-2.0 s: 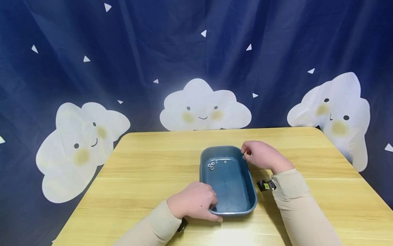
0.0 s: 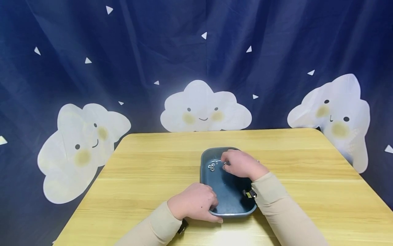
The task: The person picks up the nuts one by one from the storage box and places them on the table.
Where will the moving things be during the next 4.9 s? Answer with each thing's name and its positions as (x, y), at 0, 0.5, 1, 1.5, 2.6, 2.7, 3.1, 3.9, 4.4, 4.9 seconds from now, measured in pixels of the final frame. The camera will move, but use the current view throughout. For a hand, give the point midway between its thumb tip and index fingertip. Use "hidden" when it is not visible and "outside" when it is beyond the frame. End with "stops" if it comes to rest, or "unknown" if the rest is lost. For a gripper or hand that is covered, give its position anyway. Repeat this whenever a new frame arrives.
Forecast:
right hand: (222, 165) (222, 167) (221, 171) (222, 174) (229, 178) (230, 179) (230, 179) (229, 179) (229, 175) (233, 169)

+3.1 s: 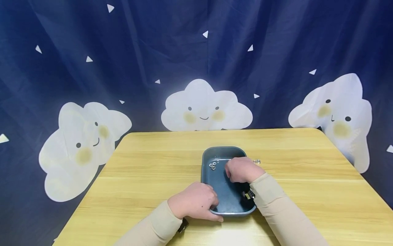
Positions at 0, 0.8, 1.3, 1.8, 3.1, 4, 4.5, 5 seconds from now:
right hand: (231, 179) (230, 178) (229, 174) (234, 168) (253, 156) (261, 152) (264, 154) (263, 157)

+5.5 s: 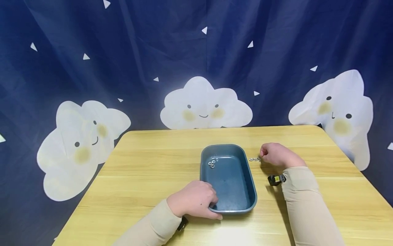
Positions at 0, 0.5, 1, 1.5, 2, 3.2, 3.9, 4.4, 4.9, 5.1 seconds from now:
right hand: (263, 158) (262, 159) (262, 159) (260, 156) (255, 153) (221, 161) (212, 169) (213, 174) (213, 175) (216, 175)

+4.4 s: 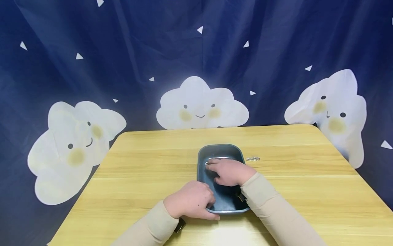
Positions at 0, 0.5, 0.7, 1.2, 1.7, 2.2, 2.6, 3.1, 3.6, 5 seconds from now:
silver hex nut: (210, 167) (211, 168) (212, 169) (217, 175) hidden hidden hidden hidden hidden (245, 155)
right hand: (210, 174) (210, 175) (213, 176) (219, 178) (224, 179) (222, 176) (223, 173) (226, 167) (232, 161) (246, 154)

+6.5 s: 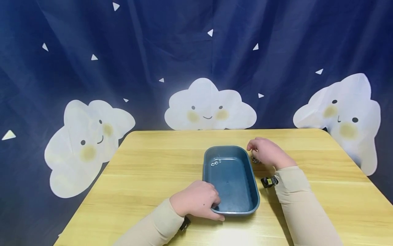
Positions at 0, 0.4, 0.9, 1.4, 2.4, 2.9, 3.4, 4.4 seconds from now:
right hand: (251, 151) (246, 151) (236, 155) (227, 159) (216, 166) (216, 168) (217, 170) (223, 173)

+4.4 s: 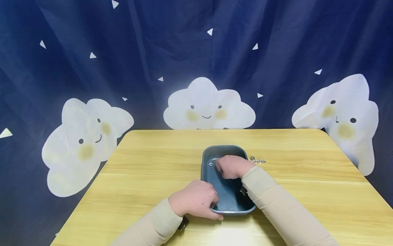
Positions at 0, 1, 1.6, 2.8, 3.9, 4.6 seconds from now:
right hand: (221, 173) (224, 175) (224, 166) (254, 151) (256, 157) (255, 156)

